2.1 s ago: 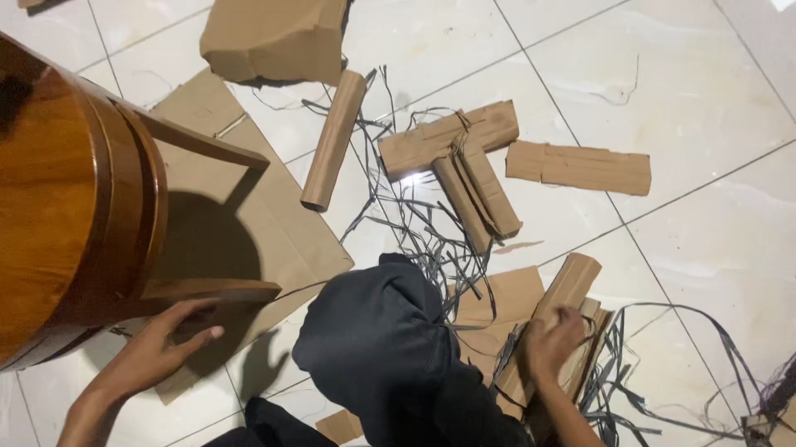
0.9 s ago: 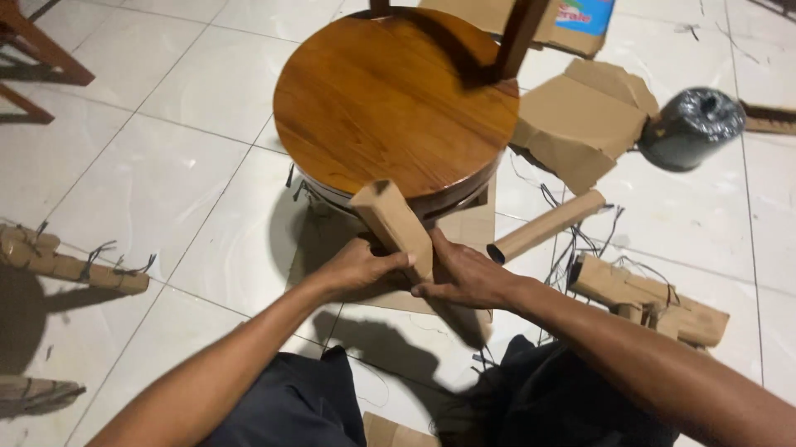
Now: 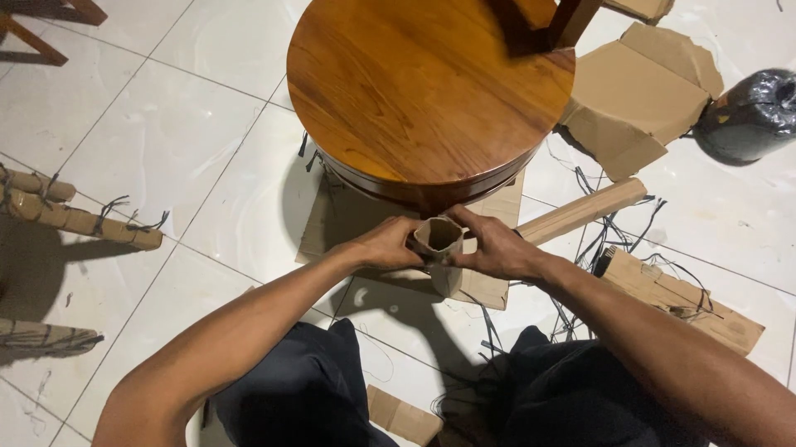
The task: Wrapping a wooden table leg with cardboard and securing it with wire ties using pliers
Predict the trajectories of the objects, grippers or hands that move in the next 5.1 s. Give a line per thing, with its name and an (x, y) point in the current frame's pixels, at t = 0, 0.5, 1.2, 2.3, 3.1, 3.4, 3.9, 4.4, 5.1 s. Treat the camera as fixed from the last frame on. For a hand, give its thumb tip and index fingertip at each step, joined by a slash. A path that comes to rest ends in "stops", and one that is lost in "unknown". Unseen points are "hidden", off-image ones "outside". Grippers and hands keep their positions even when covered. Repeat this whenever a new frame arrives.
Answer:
brown cardboard sleeve: (439, 251) (430, 264) (424, 247) (436, 238) (429, 243) (430, 243) (432, 241) (429, 240) (428, 235)
left hand: (426, 266)/(428, 248) (427, 274)/(425, 244) (391, 245)/(378, 239) (415, 232)/(388, 242) (415, 231)/(399, 238) (419, 231)/(401, 242) (418, 227)/(401, 237) (414, 225)/(399, 236) (447, 239)/(412, 227)
right hand: (444, 258)/(443, 222) (439, 261)/(457, 227) (462, 238)/(482, 215) (468, 226)/(485, 209) (430, 236)/(448, 221) (419, 234)/(435, 218) (430, 230)/(436, 218) (427, 232)/(432, 220) (417, 227)/(434, 227)

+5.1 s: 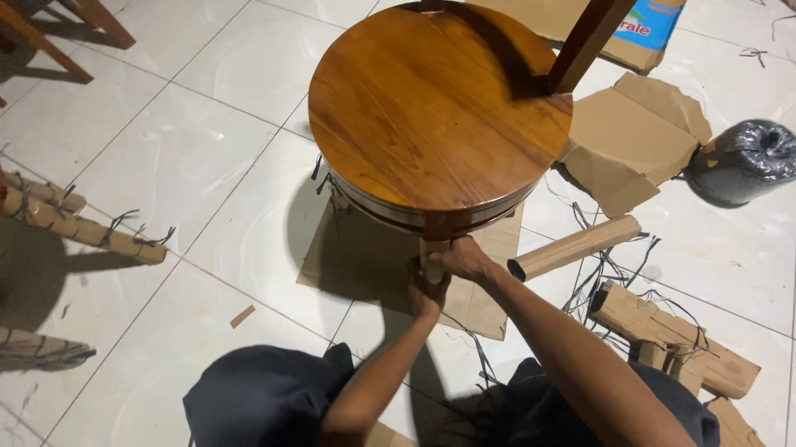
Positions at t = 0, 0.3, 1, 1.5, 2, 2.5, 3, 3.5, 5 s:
dark gray tie strip: (475, 344) (475, 344) (475, 344) (475, 344) (437, 338) (436, 346) (467, 358) hidden (533, 325)
left hand: (450, 269)/(417, 255) (454, 271)/(434, 257) (457, 362)/(443, 319) (479, 373)/(464, 343) (443, 364)/(430, 349) (433, 361)/(421, 355) (453, 346)/(433, 330) (436, 270)/(416, 254) (457, 263)/(430, 266)
right hand: (424, 257)/(439, 257) (425, 259)/(432, 248) (428, 258)/(429, 247) (426, 259)/(429, 240) (417, 262)/(437, 251) (410, 260)/(438, 256) (416, 260)/(442, 249) (421, 265)/(445, 273) (482, 344)/(478, 348)

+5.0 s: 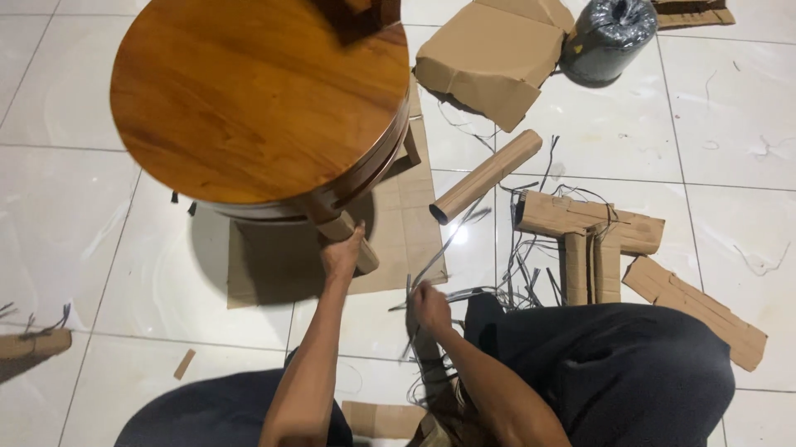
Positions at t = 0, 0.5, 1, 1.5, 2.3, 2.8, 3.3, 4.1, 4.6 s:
brown cardboard sleeve: (350, 242) (352, 242) (351, 242) (346, 241) (333, 234) (322, 253) (328, 252) (317, 246) (317, 246)
dark gray tie strip: hidden (425, 280) (431, 267) (412, 230) (340, 219) (322, 227) (288, 245) (314, 242) (330, 244)
dark gray tie strip: (433, 263) (385, 269) stops
left hand: (363, 226)/(344, 238) (368, 227)/(346, 233) (368, 234)/(347, 233) (367, 225)/(350, 235) (363, 222)/(364, 230) (289, 231)/(311, 206) (299, 232)/(304, 223) (331, 239)/(338, 237) (340, 253)/(342, 239)
right hand: (417, 291)/(417, 295) (460, 276)/(462, 274) (435, 270)/(436, 274) (411, 236)/(410, 233) (323, 225)/(324, 206) (319, 230)/(324, 207) (330, 220)/(342, 220) (329, 268)/(325, 261) (321, 255)/(321, 237)

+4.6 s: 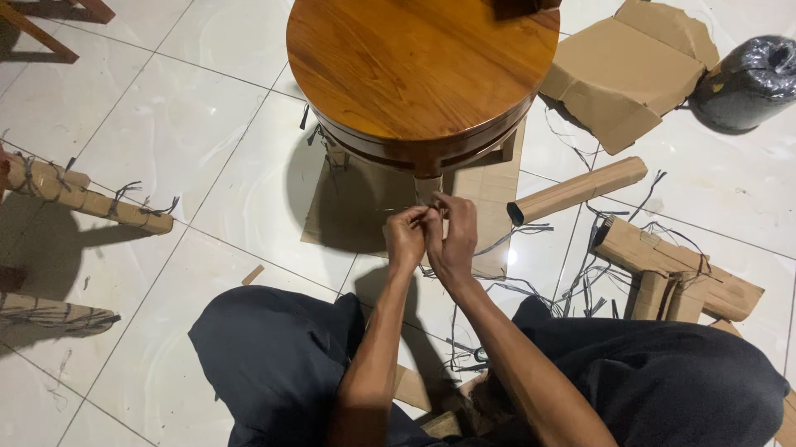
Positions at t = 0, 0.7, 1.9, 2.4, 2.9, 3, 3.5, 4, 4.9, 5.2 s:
dark gray tie strip: (429, 207) (438, 208) (438, 221) (439, 206) (441, 218) (442, 215) (433, 194) (423, 196) (433, 198) (429, 185)
left hand: (427, 223)/(433, 210) (425, 217)/(427, 209) (400, 167)/(402, 173) (367, 183)/(371, 186) (409, 179)/(409, 183) (411, 181)/(411, 185) (407, 209)/(394, 214) (390, 199)/(395, 205) (384, 206)/(379, 207) (395, 196)/(410, 198)
right hand: (429, 209)/(432, 195) (487, 209)/(461, 226) (497, 134)/(492, 140) (515, 145)/(510, 149) (485, 150)/(480, 151) (483, 153)/(478, 154) (452, 192)/(451, 186) (450, 203)/(443, 201) (488, 168)/(480, 166) (453, 191)/(445, 195)

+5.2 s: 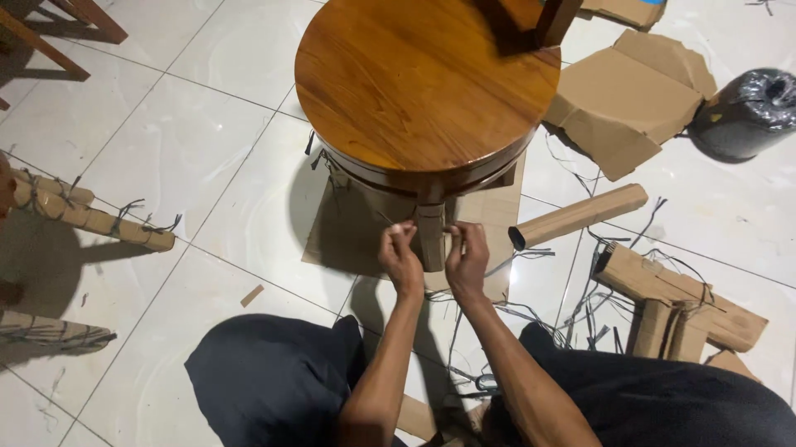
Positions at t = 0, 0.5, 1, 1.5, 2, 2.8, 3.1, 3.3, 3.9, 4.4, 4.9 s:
left hand: (396, 228)/(411, 230) (431, 256)/(438, 247) (417, 232)/(427, 224) (419, 226)/(418, 238) (430, 229)/(430, 243) (389, 226)/(398, 232) (390, 225)/(389, 226) (412, 228)/(416, 235) (433, 225)/(434, 228) stops
right hand: (454, 226)/(447, 229) (436, 242)/(427, 231) (429, 240)/(426, 240) (431, 251)/(425, 243) (437, 244)/(433, 241) (472, 224)/(458, 230) (469, 209)/(455, 209) (464, 213)/(451, 210) (459, 218)/(461, 204) (442, 237)/(437, 239) (442, 229)/(443, 221)

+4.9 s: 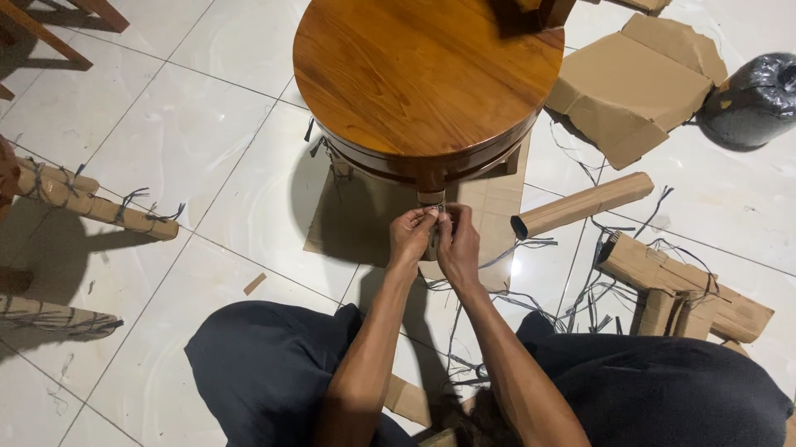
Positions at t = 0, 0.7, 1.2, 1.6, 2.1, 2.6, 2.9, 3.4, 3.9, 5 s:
dark gray tie strip: (496, 260) (496, 260) (496, 260) (496, 260) (496, 260) (496, 260) (496, 260) (496, 260) (496, 260) (503, 243)
left hand: (437, 214)/(435, 211) (435, 217)/(432, 213) (437, 220)/(432, 216) (438, 220)/(433, 215) (434, 222)/(436, 215) (431, 221)/(428, 209) (435, 220)/(435, 213) (420, 215)/(418, 215) (421, 229)/(417, 229) (416, 294)/(409, 287)
right hand: (442, 214)/(444, 207) (444, 211)/(445, 214) (441, 217)/(439, 212) (442, 215)/(439, 212) (439, 217)/(436, 214) (443, 212)/(437, 210) (440, 215)/(435, 214) (451, 209)/(455, 201) (486, 240)/(490, 241) (471, 267)/(481, 255)

